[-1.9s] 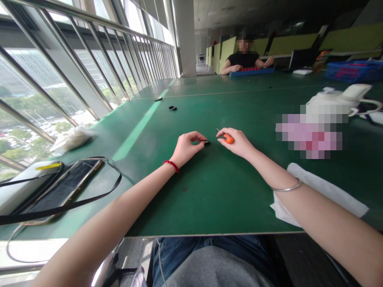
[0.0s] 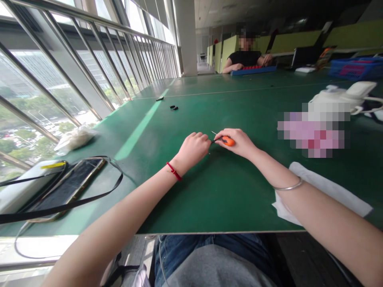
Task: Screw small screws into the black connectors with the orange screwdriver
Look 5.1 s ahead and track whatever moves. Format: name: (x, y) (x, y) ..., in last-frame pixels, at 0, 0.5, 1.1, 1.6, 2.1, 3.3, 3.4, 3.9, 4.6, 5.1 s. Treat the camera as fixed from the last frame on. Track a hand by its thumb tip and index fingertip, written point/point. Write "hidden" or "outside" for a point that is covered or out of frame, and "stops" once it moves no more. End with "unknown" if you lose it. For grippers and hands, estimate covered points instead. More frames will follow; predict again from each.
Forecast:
orange screwdriver: (226, 140) (225, 141) (226, 139) (227, 139) (227, 138) (219, 145) (225, 139) (223, 142) (228, 133) (226, 135)
thin black connector plate: (213, 142) (213, 140) (213, 140) (210, 140) (200, 137) (201, 140) (204, 141) hidden hidden hidden
left hand: (206, 146)/(205, 149) (206, 141)/(209, 143) (208, 142)/(208, 142) (204, 136)/(208, 134) (201, 139)/(200, 139) (200, 143)/(200, 142) (204, 144)/(204, 143) (208, 144)/(210, 144) (207, 140)/(206, 139) (207, 141)/(207, 141)
right hand: (218, 143)/(215, 142) (217, 144)/(215, 142) (217, 143)/(215, 141) (216, 142)/(214, 140) (220, 139)/(215, 138) (218, 145)/(211, 144) (220, 142)/(214, 141) (220, 142)/(215, 143) (223, 134)/(217, 132) (222, 136)/(216, 135)

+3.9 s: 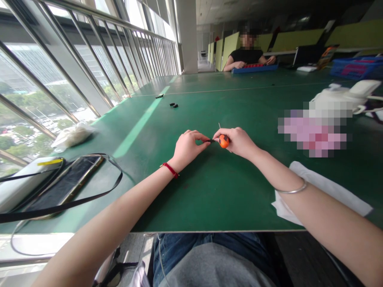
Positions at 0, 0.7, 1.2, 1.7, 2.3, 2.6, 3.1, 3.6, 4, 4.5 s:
orange screwdriver: (223, 140) (228, 132) (227, 134) (237, 124) (240, 123) (239, 125) (238, 125) (234, 121) (236, 120) (237, 129)
right hand: (220, 141)/(215, 141) (223, 133)/(217, 131) (222, 135)/(216, 133) (222, 120)/(222, 126) (227, 120)/(233, 129) (225, 121)/(231, 130) (224, 122)/(230, 131) (222, 126)/(228, 119) (224, 127)/(229, 115) (220, 125)/(227, 118)

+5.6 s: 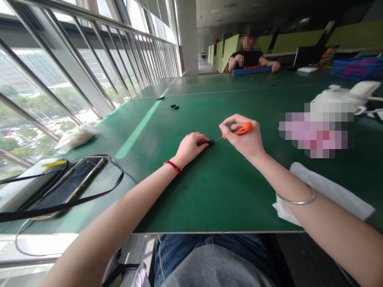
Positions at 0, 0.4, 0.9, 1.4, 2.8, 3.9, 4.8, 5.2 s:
orange screwdriver: (239, 130) (238, 130) (232, 122) (239, 129) (240, 129) (236, 125) (240, 129) (237, 127)
right hand: (220, 128)/(224, 126) (221, 128)/(223, 127) (221, 130)/(225, 115) (220, 127)/(225, 125) (221, 128)/(223, 126) (223, 128)/(224, 120) (220, 128)/(224, 127) (223, 128)/(224, 123)

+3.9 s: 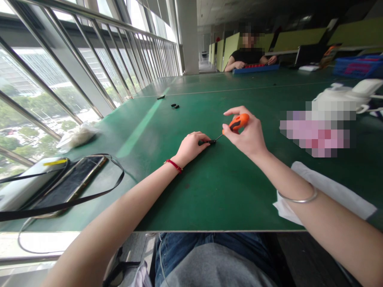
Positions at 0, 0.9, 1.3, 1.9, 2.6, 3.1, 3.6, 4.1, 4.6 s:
left hand: (209, 144)/(212, 143) (209, 144)/(212, 143) (209, 144)/(212, 143) (209, 144)/(211, 143) (209, 144)/(211, 143) (209, 144)/(211, 143) (206, 143)/(202, 144) (207, 141)/(211, 136) (208, 143)/(210, 142)
right hand: (224, 127)/(224, 119) (221, 127)/(224, 126) (224, 127)/(224, 122) (222, 127)/(223, 125) (222, 126)/(224, 123) (223, 130)/(226, 113) (227, 125)/(229, 128) (227, 122)/(229, 126) (224, 125)/(229, 130)

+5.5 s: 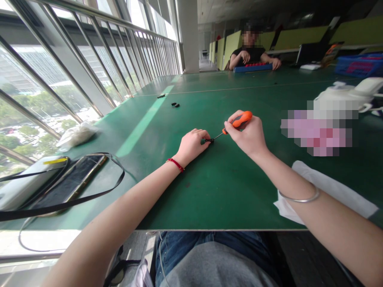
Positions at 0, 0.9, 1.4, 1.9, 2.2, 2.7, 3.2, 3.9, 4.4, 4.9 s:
orange screwdriver: (239, 121) (237, 120) (239, 128) (236, 122) (234, 119) (240, 129) (234, 123) (237, 126) (235, 121) (238, 129)
right hand: (225, 125)/(230, 129) (223, 127)/(227, 113) (221, 127)/(224, 126) (221, 128)/(225, 118) (223, 127)/(227, 113) (220, 127)/(224, 126) (222, 127)/(223, 118) (222, 127)/(222, 118) (222, 129)/(227, 108) (220, 128)/(222, 123)

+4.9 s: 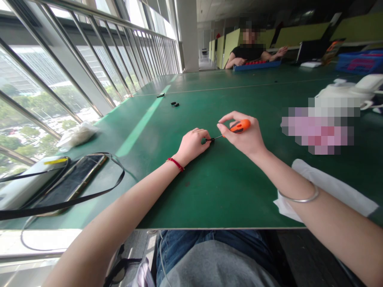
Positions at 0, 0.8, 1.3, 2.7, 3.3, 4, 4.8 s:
orange screwdriver: (238, 128) (232, 129) (232, 131) (228, 138) stops
right hand: (219, 127)/(221, 122) (222, 128)/(221, 129) (223, 134)/(221, 132) (221, 140)/(218, 139) stops

